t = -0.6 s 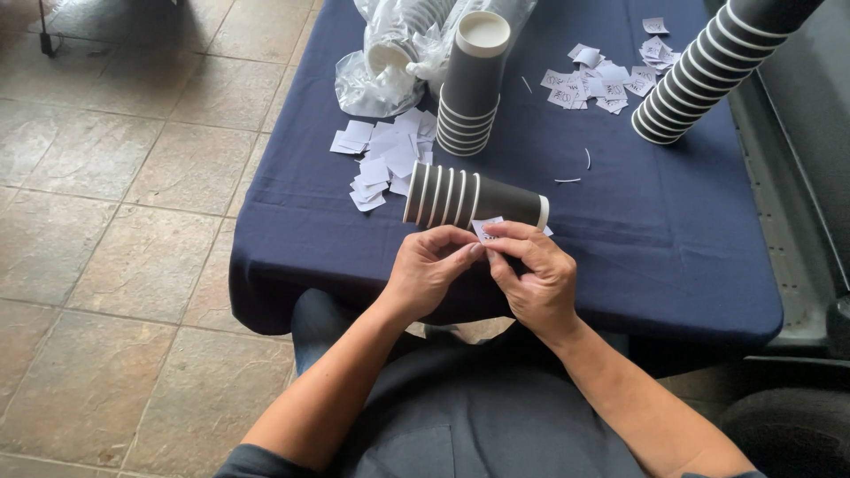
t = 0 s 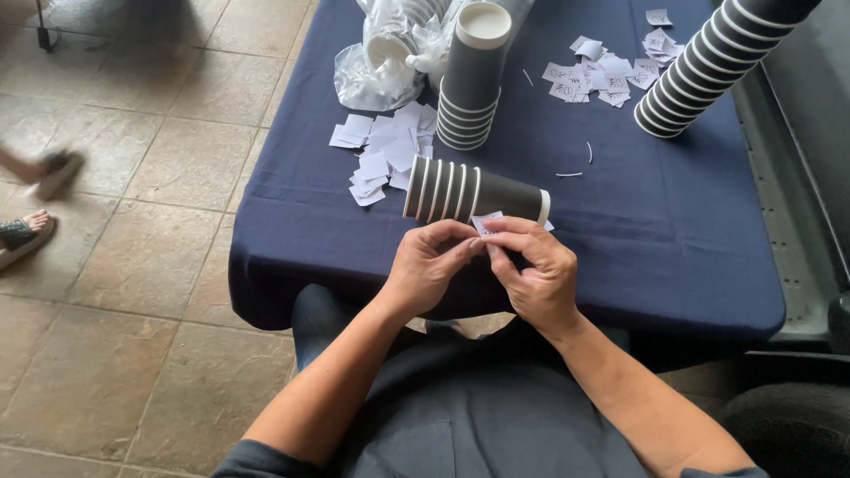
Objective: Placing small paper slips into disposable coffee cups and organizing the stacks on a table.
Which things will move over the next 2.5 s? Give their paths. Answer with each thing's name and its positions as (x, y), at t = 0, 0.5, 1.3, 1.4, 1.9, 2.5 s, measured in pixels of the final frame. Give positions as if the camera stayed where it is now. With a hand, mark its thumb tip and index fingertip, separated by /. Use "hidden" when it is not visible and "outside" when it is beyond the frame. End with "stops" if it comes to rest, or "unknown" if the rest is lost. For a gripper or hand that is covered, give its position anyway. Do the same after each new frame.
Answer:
small printed paper label: (487, 224) (488, 225) (479, 227) (474, 230) (532, 216) (525, 215)
small white backing slip: hidden hidden hidden hidden (439, 199) (387, 229)
left hand: (482, 239)/(482, 235) (483, 241)/(485, 236) (485, 249)/(485, 241) (484, 253)/(487, 245) (420, 217)/(425, 215) (407, 204)/(415, 198)
right hand: (485, 241)/(484, 236) (485, 241)/(485, 237) (480, 259)/(485, 244) (481, 257)/(487, 246) (557, 218)/(551, 215) (553, 219)/(548, 216)

